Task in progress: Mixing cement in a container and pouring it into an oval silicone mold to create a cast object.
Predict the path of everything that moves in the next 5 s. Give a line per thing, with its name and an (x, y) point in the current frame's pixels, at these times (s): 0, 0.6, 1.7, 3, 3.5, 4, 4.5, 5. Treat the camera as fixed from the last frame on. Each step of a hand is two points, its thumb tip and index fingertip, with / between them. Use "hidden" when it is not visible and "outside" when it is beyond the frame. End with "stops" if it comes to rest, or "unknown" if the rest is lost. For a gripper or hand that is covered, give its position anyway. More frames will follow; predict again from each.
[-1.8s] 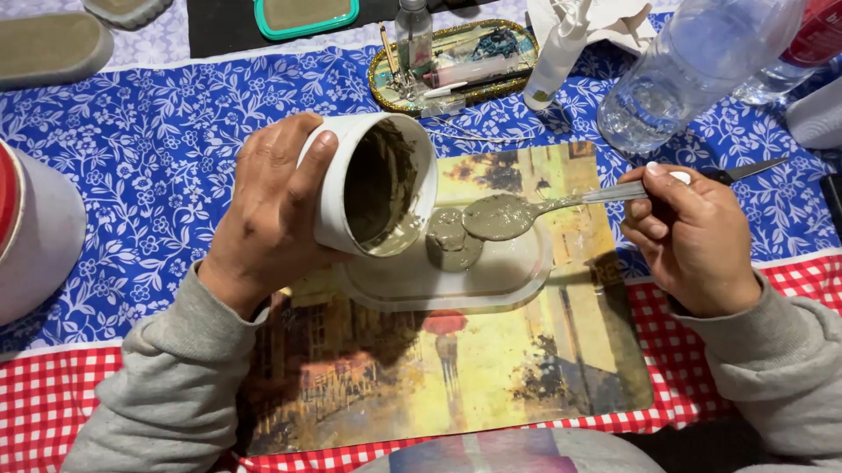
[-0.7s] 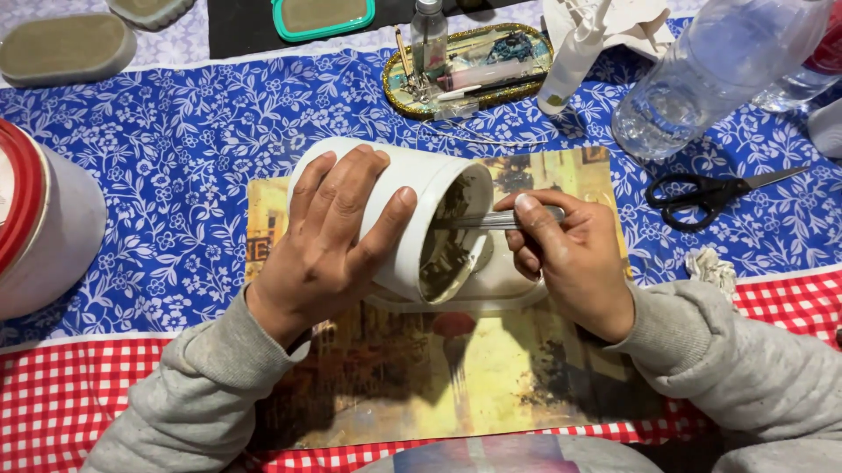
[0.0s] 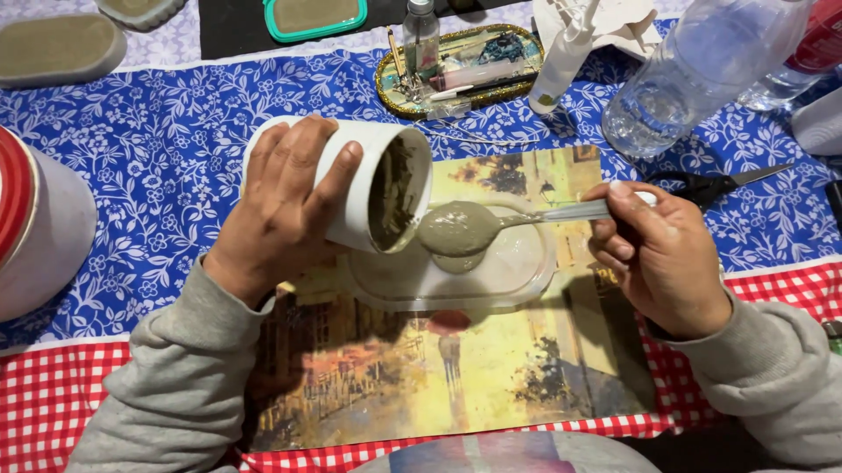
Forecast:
white plastic cement container: (349, 184) (365, 188) (405, 224) (353, 171) stops
metal spoon: (537, 217) (575, 207) (460, 235) (528, 231) (525, 223) (563, 213) (531, 215) (580, 205)
left hand: (356, 205)/(354, 147) (386, 227)/(350, 148) (397, 231)/(417, 196) (374, 224)/(326, 129) (374, 232)/(327, 132) (372, 226)/(324, 131) (373, 228)/(326, 133) (373, 220)/(322, 124)
right hand: (619, 189)/(594, 198) (659, 183)/(633, 192) (508, 218)/(485, 222) (590, 202)/(571, 213) (579, 197)/(563, 209) (625, 182)/(607, 195) (582, 172)/(569, 190) (635, 154)/(620, 176)

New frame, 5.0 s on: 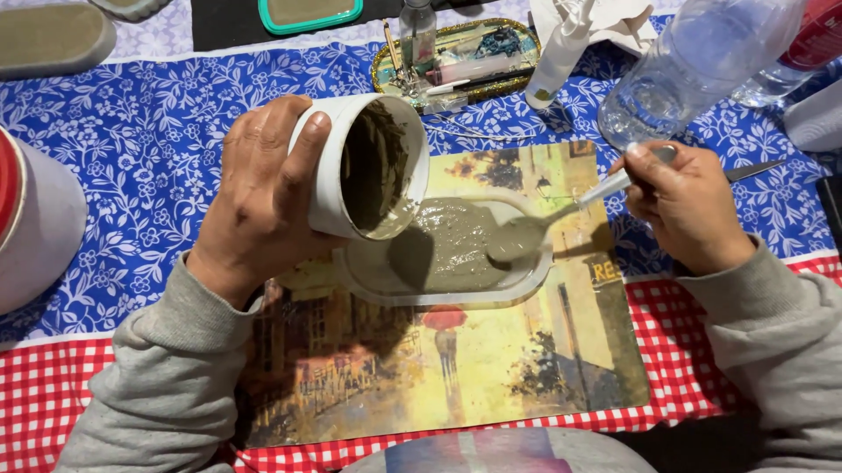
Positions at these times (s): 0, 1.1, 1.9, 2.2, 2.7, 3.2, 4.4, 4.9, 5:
white plastic cement container: (350, 166) (355, 175) (359, 174) (360, 175) (357, 176) (359, 177) (362, 181) (373, 194) (377, 198)
metal spoon: (579, 202) (510, 203) (482, 212) (483, 210) (515, 192) (530, 193) (565, 179) (587, 162) (593, 159)
left hand: (372, 217)/(321, 118) (377, 232)/(329, 130) (373, 234)/(337, 129) (373, 234)/(337, 130) (377, 231)/(332, 133) (374, 237)/(333, 134) (385, 233)/(337, 138) (390, 239)/(354, 154) (390, 234)/(360, 157)
right hand: (634, 150)/(620, 173) (544, 148)/(534, 168) (516, 174)/(502, 193) (518, 173)/(502, 191) (555, 147)/(546, 165) (569, 135)/(564, 156) (595, 105)/(589, 136) (646, 73)/(628, 109) (661, 67)/(643, 100)

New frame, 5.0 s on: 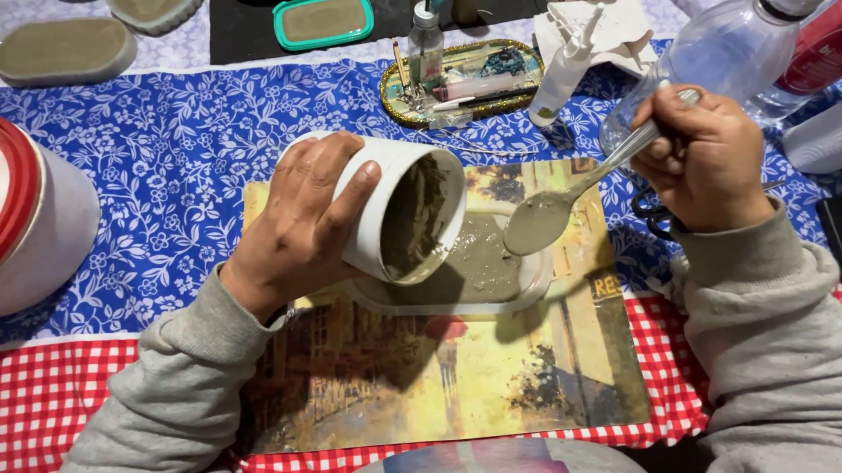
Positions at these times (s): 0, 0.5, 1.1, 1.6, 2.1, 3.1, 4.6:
white plastic cement container: (388, 208) (427, 243) (437, 249) (437, 248) (429, 242) (383, 201) (330, 146)
metal spoon: (599, 172) (530, 217) (469, 246) (465, 244) (486, 280) (460, 211) (461, 216)
left hand: (399, 243)/(374, 168) (423, 265)/(398, 199) (421, 251)/(401, 212) (420, 261)/(400, 208) (405, 246)/(401, 209) (381, 219)/(395, 181) (343, 188)/(276, 109)
right hand: (666, 85)/(649, 116) (585, 223)/(568, 201) (539, 276)/(504, 254) (531, 275)/(491, 251) (522, 267)/(490, 257) (502, 200)/(481, 207) (498, 175)/(490, 190)

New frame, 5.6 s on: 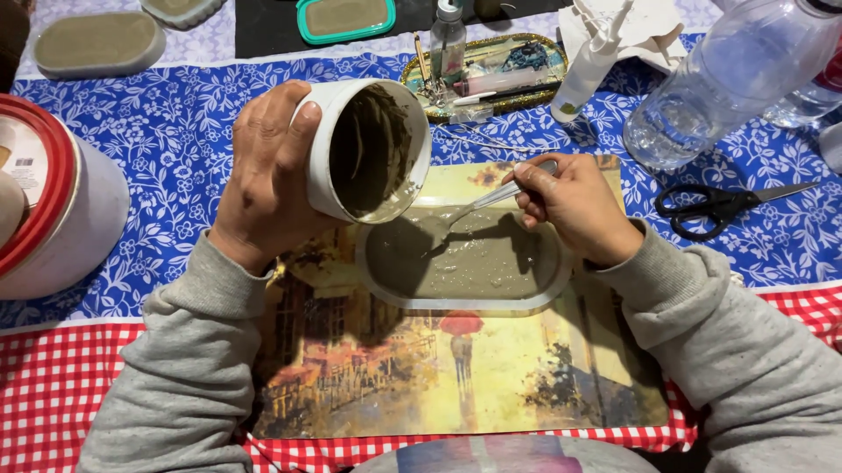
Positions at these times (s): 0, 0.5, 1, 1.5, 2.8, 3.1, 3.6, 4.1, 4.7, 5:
white plastic cement container: (358, 150) (362, 152) (367, 155) (369, 158) (401, 192) (405, 194) (431, 214) (442, 229) (502, 271) (526, 279)
metal spoon: (479, 204) (494, 200) (563, 207) (588, 195) (614, 183) (630, 172) (617, 161) (481, 230) (534, 278) (598, 292)
left hand: (371, 194)/(311, 112) (373, 193)/(316, 115) (383, 196)/(323, 119) (378, 194)/(326, 119) (402, 217)/(378, 154) (409, 221)/(383, 156) (434, 259)/(393, 161) (434, 255)/(404, 172) (461, 342)/(502, 190) (448, 361)/(531, 197)
right hand: (519, 167)/(512, 181) (539, 159)/(532, 169) (605, 161)/(597, 171) (637, 148)/(628, 160) (675, 128)/(649, 156) (710, 112)/(675, 141) (732, 121)/(687, 125) (506, 264)/(487, 233) (553, 314)/(546, 287) (691, 401)/(632, 343)

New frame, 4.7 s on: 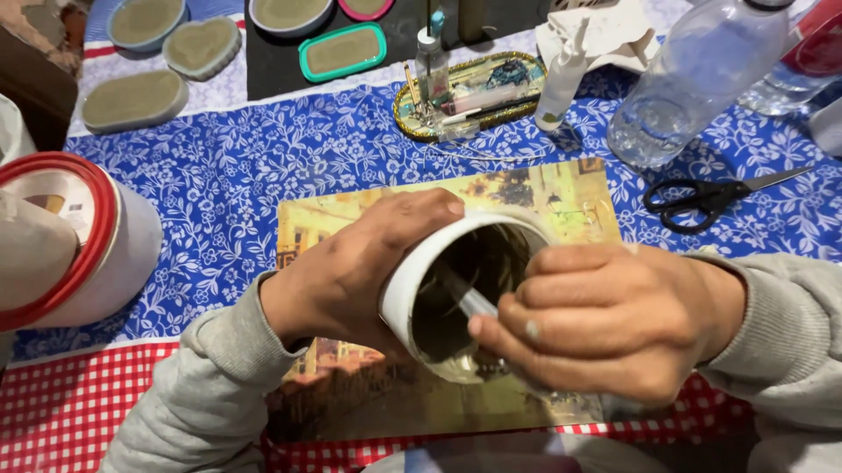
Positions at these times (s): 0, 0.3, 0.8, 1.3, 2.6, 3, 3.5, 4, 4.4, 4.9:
white plastic cement container: (460, 292) (490, 297) (519, 282) (536, 287) (457, 334) (451, 334) (446, 319) (456, 295) (455, 299) (460, 302)
metal spoon: (474, 304) (537, 316) (603, 258) (652, 250) (511, 377) (490, 340) (475, 393) (484, 353) (492, 319) (493, 343)
left hand: (432, 363)/(446, 213) (421, 382)/(484, 215) (471, 364)/(509, 193) (486, 376)/(532, 208) (448, 391)/(420, 270) (448, 375)/(417, 275) (448, 364)/(420, 268) (456, 318)/(421, 284) (448, 325)/(418, 278) (450, 351)/(432, 267)
right hand: (496, 340)/(484, 313) (637, 429)/(569, 370) (620, 307)/(612, 283) (671, 258)/(647, 241) (625, 422)/(557, 425) (578, 376)/(514, 358) (518, 427)/(476, 398) (530, 343)/(515, 314) (580, 354)/(527, 333) (562, 373)/(511, 355)

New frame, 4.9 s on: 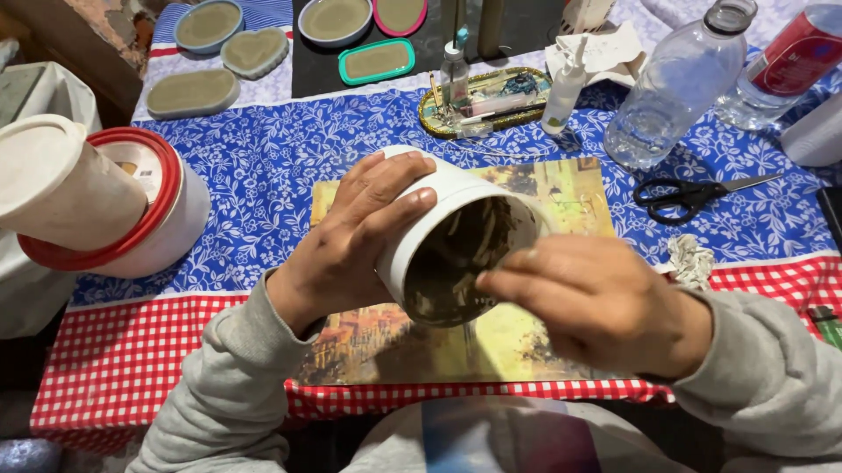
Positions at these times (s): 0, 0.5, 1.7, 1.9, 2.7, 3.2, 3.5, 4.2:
white plastic cement container: (450, 236) (446, 234) (413, 186) (370, 192) (369, 217) (382, 224) (401, 227) (462, 285)
metal spoon: (476, 272) (486, 220) (544, 201) (567, 212) (593, 243) (600, 240) (624, 210) hidden
left hand: (439, 289)/(427, 193) (435, 295)/(439, 188) (419, 244)/(433, 149) (374, 246)/(359, 157) (387, 267)/(339, 182) (400, 277)/(361, 189) (406, 272)/(382, 187) (418, 343)/(482, 228)
right hand: (534, 302)/(490, 279) (552, 257)/(504, 226) (603, 194)/(588, 196) (623, 201)/(607, 206) (645, 251)/(634, 241) (648, 247)/(637, 242) (702, 198)/(680, 200) (545, 305)/(495, 275)

